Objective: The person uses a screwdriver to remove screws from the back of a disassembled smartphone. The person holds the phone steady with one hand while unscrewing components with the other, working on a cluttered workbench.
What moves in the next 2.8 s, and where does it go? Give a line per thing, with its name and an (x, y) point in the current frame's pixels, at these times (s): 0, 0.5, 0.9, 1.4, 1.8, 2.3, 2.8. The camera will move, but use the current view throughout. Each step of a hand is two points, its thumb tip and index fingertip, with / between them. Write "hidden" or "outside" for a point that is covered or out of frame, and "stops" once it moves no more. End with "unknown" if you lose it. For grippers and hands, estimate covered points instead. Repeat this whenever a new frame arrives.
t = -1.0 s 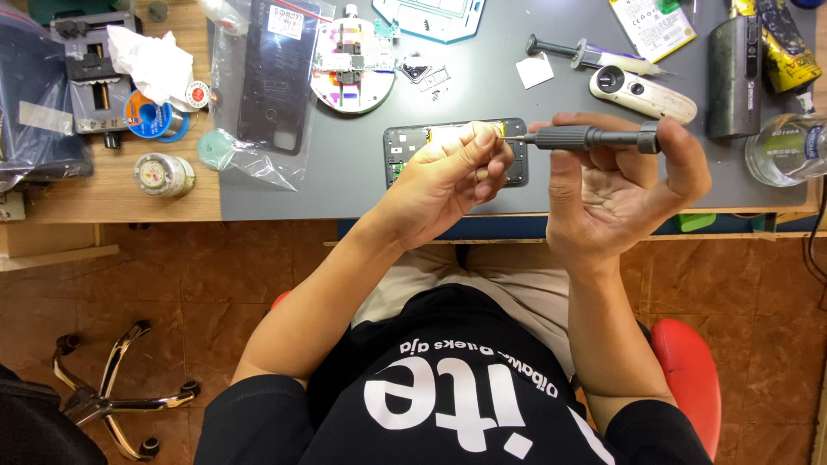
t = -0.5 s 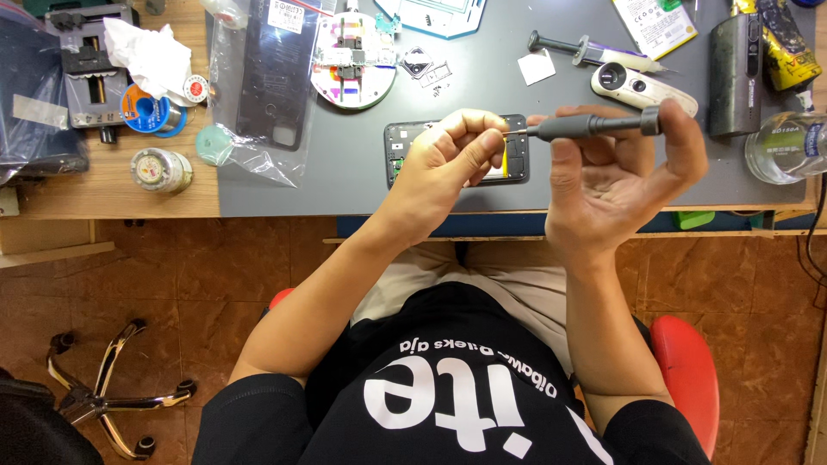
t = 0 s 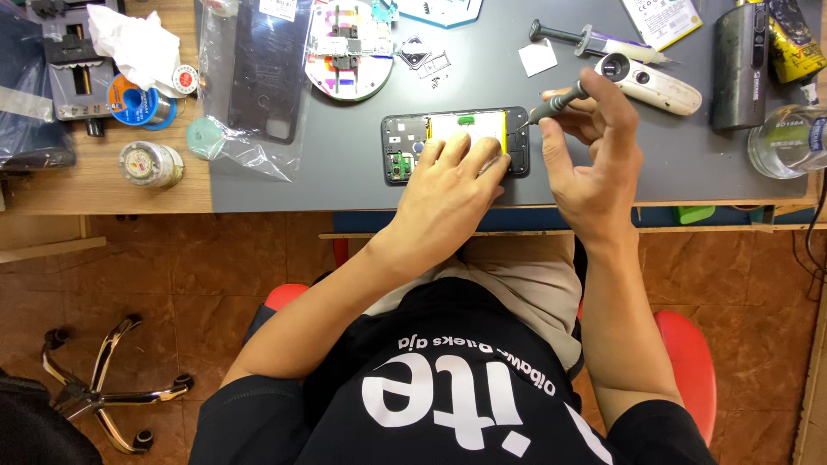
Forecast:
gray precision screwdriver: (556, 103) (543, 106) (533, 112) (533, 118) (535, 115) (600, 89) (605, 92)
left hand: (495, 183)/(496, 162) (486, 177)/(500, 156) (486, 179)/(497, 156) (488, 185)/(497, 158) (511, 202)/(511, 146) (418, 76)/(414, 78) (435, 83)/(422, 87)
right hand: (549, 124)/(588, 79) (536, 129)/(568, 80) (534, 129)/(554, 89) (541, 128)/(553, 97) (535, 125)/(556, 98) (595, 107)/(642, 63) (595, 109)/(638, 69)

